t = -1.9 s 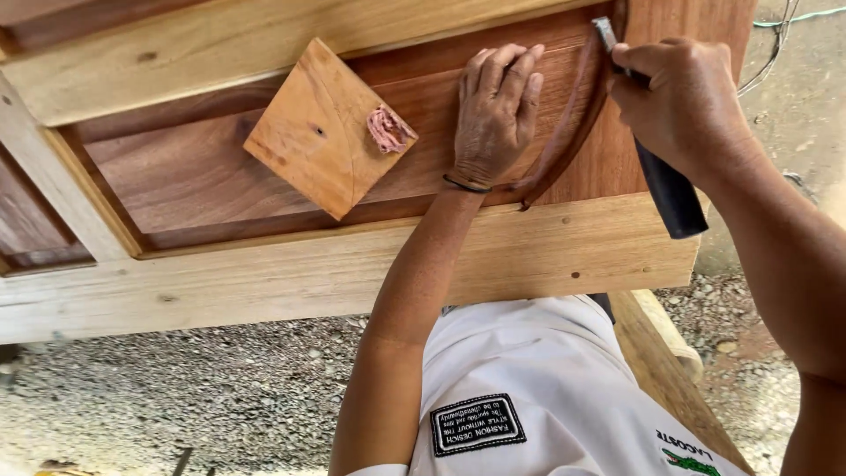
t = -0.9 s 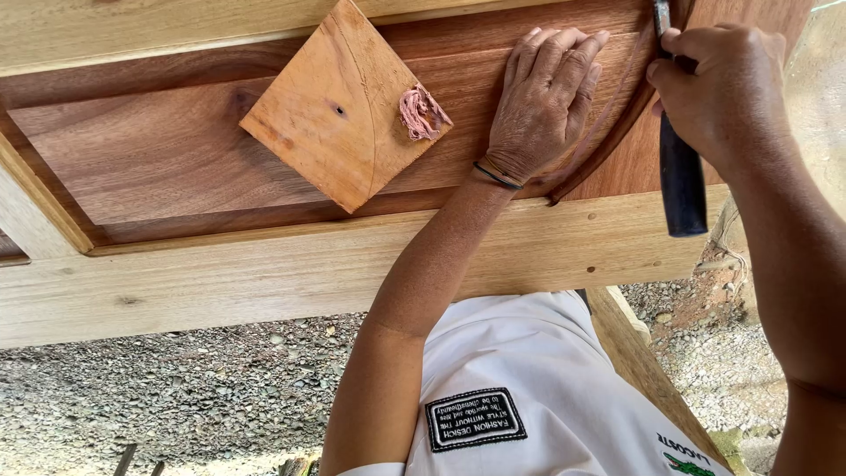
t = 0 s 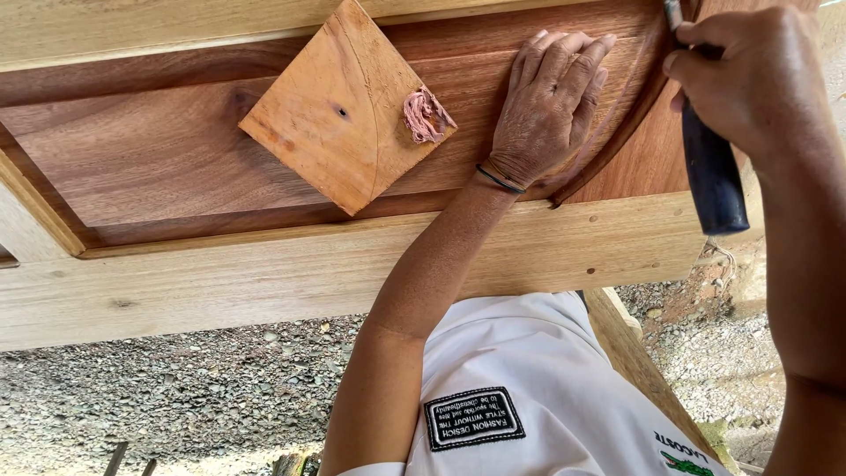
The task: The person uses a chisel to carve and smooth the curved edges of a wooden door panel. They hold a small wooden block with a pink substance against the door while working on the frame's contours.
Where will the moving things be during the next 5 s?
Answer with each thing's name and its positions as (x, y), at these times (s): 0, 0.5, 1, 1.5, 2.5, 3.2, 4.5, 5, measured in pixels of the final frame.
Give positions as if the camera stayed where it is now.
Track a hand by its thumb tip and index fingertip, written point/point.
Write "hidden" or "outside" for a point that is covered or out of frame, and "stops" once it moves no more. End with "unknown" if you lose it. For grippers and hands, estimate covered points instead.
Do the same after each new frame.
chisel with dark blue handle: (698, 112) (705, 110) (699, 141) (719, 109) (724, 113) (736, 115) (703, 167) (672, 207)
right hand: (673, 60)/(668, 40) (677, 62)/(662, 50) (668, 85)/(659, 68) (694, 57)/(677, 45) (689, 60)/(683, 40) (686, 63)/(680, 51) (673, 111)/(667, 88) (650, 156)/(639, 144)

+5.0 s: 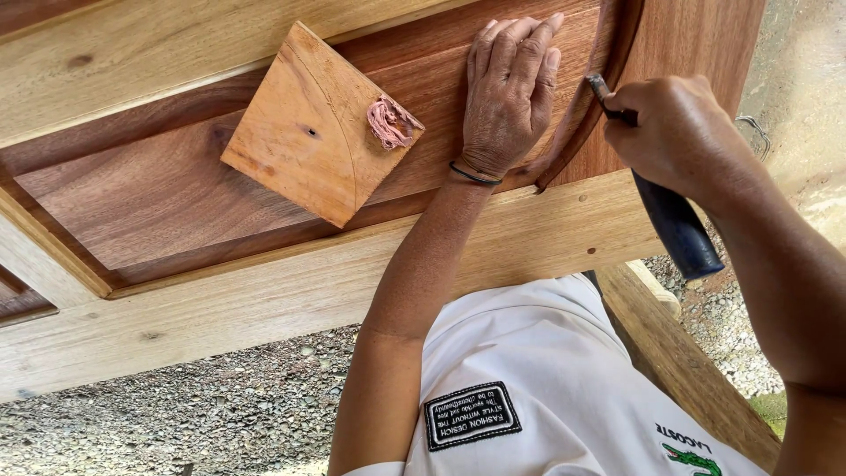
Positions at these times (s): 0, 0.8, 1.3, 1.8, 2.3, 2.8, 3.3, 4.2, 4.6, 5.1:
chisel with dark blue handle: (649, 175) (634, 189) (641, 173) (652, 169) (637, 187) (648, 178) (625, 218) (621, 217) (608, 245) (592, 241)
left hand: (554, 55)/(556, 17) (552, 56)/(556, 19) (553, 55)/(557, 17) (554, 55)/(554, 24) (554, 53)/(555, 22) (552, 55)/(556, 20) (553, 55)/(554, 20) (555, 56)/(552, 25) (554, 55)/(552, 27) (551, 58)/(549, 39)
right hand: (618, 126)/(607, 116) (606, 137)/(593, 119) (611, 118)/(603, 103) (621, 114)/(610, 99) (608, 134)/(596, 115) (620, 127)/(607, 109) (593, 165)/(582, 156) (593, 163)/(588, 165) (578, 193)/(561, 178) (570, 192)/(557, 187)

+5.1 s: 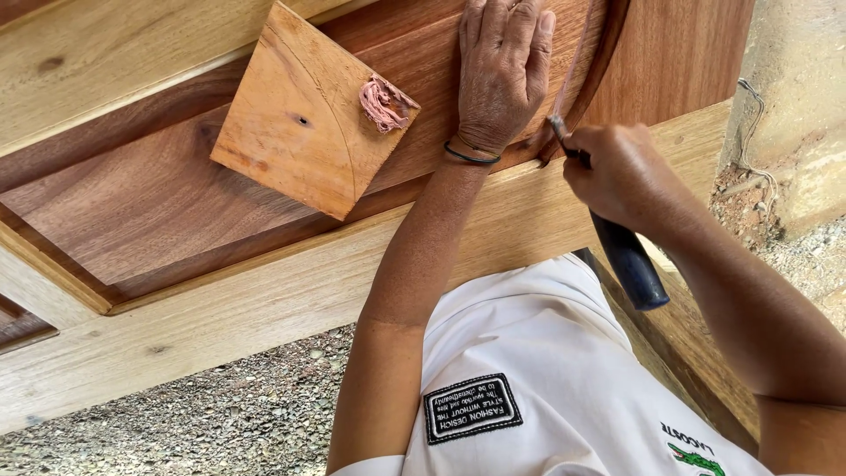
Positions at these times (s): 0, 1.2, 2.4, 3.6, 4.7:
chisel with dark blue handle: (603, 212) (594, 228) (566, 248) (819, 96) (668, 125)
left hand: (549, 21)/(545, 1) (548, 24)/(542, 1) (543, 30)/outside (582, 178)/(531, 170) (566, 201)/(533, 234)
right hand: (576, 163)/(562, 159) (567, 175)/(566, 173) (534, 200)/(528, 200) (750, 84)/(715, 56) (609, 151)/(567, 157)

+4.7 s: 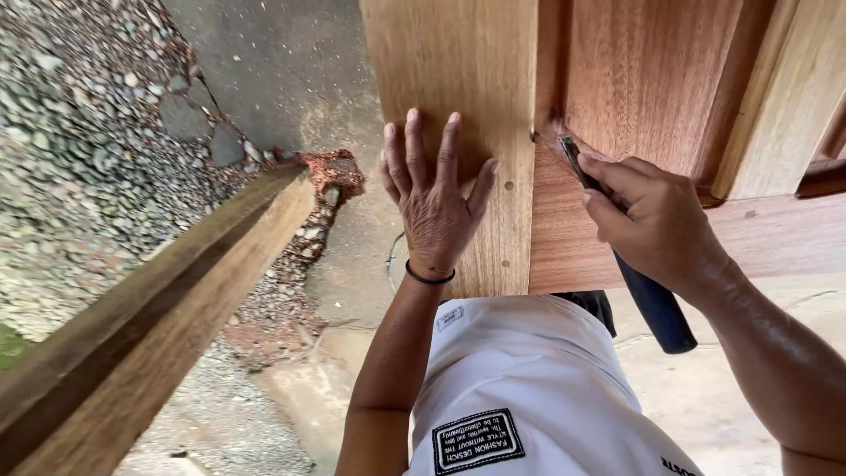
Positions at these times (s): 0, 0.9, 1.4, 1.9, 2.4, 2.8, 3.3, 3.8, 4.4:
chisel with dark blue handle: (623, 243) (586, 237) (585, 231) (581, 225) (590, 224) (600, 242) (593, 243) (599, 247) (655, 261)
right hand: (590, 197)/(582, 156) (552, 186)/(548, 159) (551, 182)/(550, 148) (553, 171)/(549, 142) (559, 171)/(552, 145) (563, 186)/(559, 158) (558, 184)/(554, 164) (563, 189)/(561, 169) (615, 214)/(609, 176)

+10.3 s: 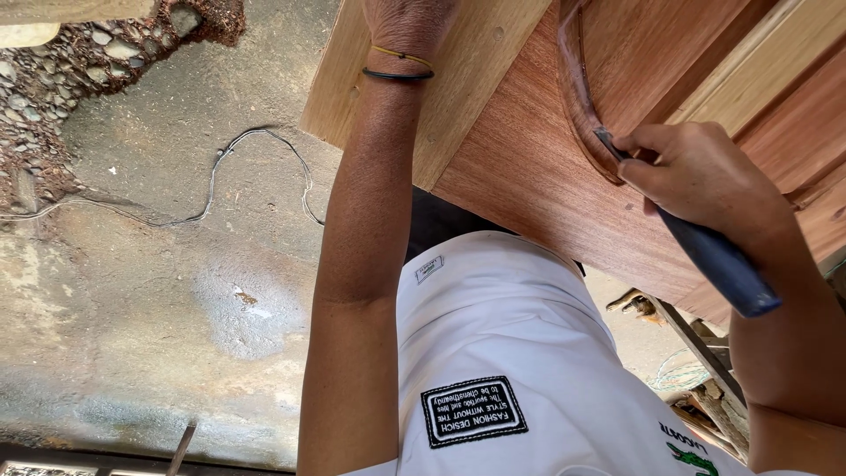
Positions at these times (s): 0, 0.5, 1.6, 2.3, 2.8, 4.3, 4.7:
chisel with dark blue handle: (678, 221) (683, 229) (709, 244) (669, 261) (564, 263) (583, 226) (541, 167)
square wooden block with pink putty: hidden hidden outside outside (513, 19) outside outside
right hand: (625, 169)/(615, 149) (677, 190)/(665, 160) (745, 191)/(725, 167) (681, 222)/(695, 202) (564, 235)/(573, 219) (585, 178)/(599, 145) (554, 122)/(571, 84)

